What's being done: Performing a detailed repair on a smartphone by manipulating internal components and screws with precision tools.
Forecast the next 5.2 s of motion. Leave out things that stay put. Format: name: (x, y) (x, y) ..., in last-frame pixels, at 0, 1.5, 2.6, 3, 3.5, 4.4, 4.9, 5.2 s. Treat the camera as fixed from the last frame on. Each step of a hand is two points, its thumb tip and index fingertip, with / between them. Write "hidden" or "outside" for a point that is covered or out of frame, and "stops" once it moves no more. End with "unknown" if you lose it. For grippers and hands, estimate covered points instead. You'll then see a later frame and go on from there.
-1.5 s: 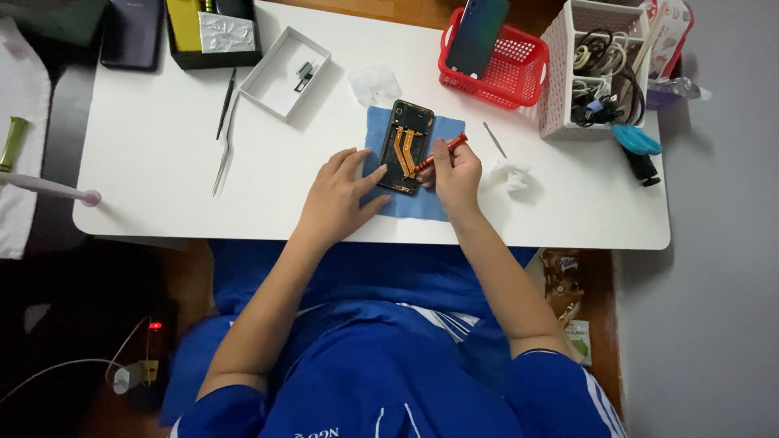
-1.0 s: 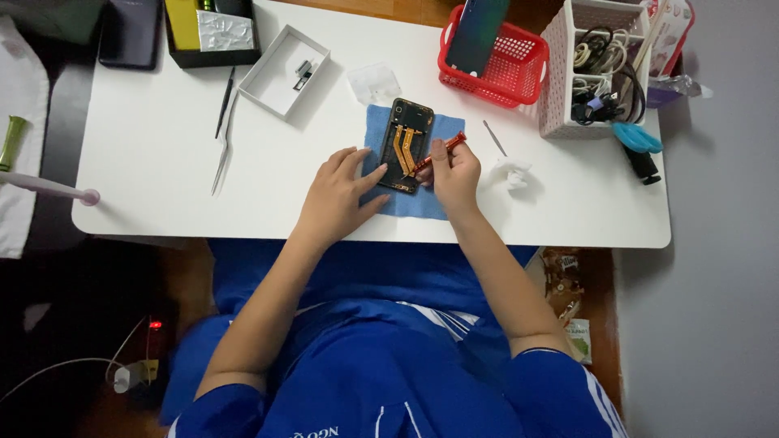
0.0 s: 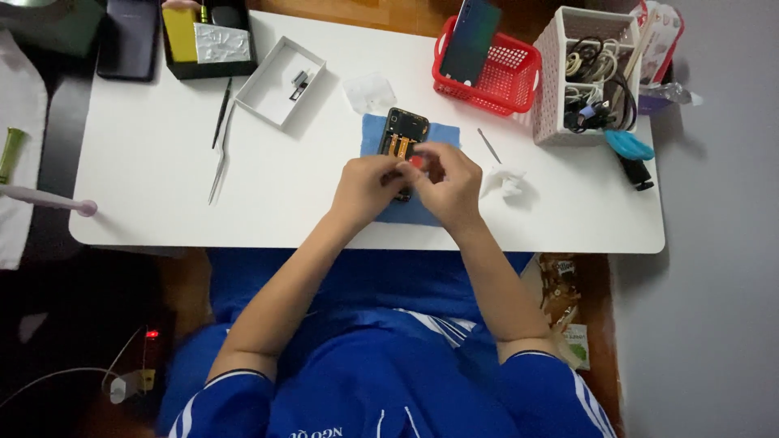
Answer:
right hand: (396, 162)/(414, 152) (405, 148)/(409, 144) (404, 153)/(410, 149) stops

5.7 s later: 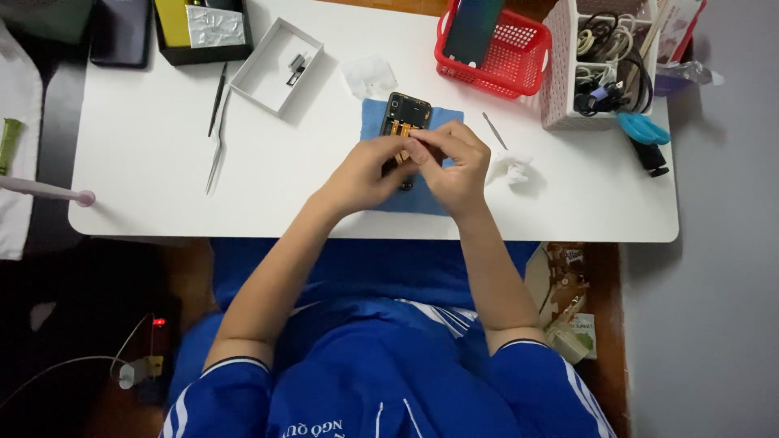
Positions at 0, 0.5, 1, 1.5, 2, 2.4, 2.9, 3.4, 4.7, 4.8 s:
red precision screwdriver: hidden (413, 150) (409, 71) (409, 72) (400, 67) (429, 85) (456, 165) (448, 172) stops
left hand: (418, 172)/(422, 159) (407, 174)/(415, 157) (377, 178)/(381, 157) (374, 177)/(383, 159) (375, 179)/(383, 159) (377, 176)/(377, 153) (372, 184)/(376, 170) (370, 185)/(377, 171) (372, 184)/(378, 170) (378, 188)/(384, 169)
right hand: (408, 138)/(410, 130) (396, 147)/(405, 141) (409, 53)/(401, 69) (404, 57)/(399, 71) (391, 50)/(394, 69) (424, 70)/(416, 85) (460, 151)/(446, 165) (446, 161)/(437, 175) stops

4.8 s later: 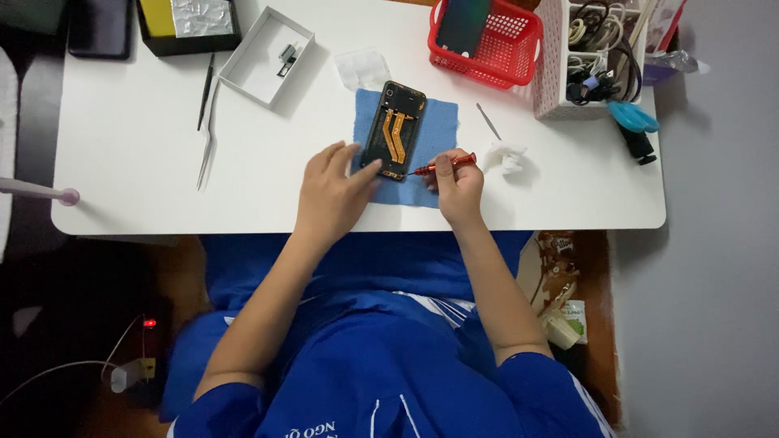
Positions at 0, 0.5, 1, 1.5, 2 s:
left hand: (373, 182)/(379, 162) (394, 198)/(402, 178) (391, 197)/(399, 179) (392, 195)/(400, 176) (393, 195)/(395, 172)

